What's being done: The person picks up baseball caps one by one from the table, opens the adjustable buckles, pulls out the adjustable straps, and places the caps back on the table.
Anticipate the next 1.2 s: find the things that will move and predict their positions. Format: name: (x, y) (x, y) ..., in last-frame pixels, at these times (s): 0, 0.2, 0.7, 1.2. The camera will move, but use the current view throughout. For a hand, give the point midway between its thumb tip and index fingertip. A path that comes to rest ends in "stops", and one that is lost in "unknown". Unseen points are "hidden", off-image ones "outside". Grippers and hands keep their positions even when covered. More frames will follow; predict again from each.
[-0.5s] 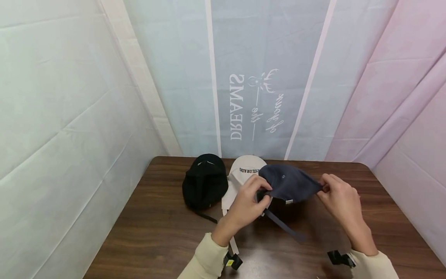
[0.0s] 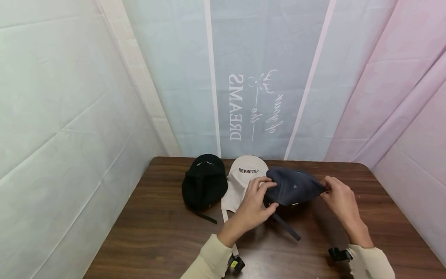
left hand: (282, 196) (281, 194) (286, 199) (289, 202)

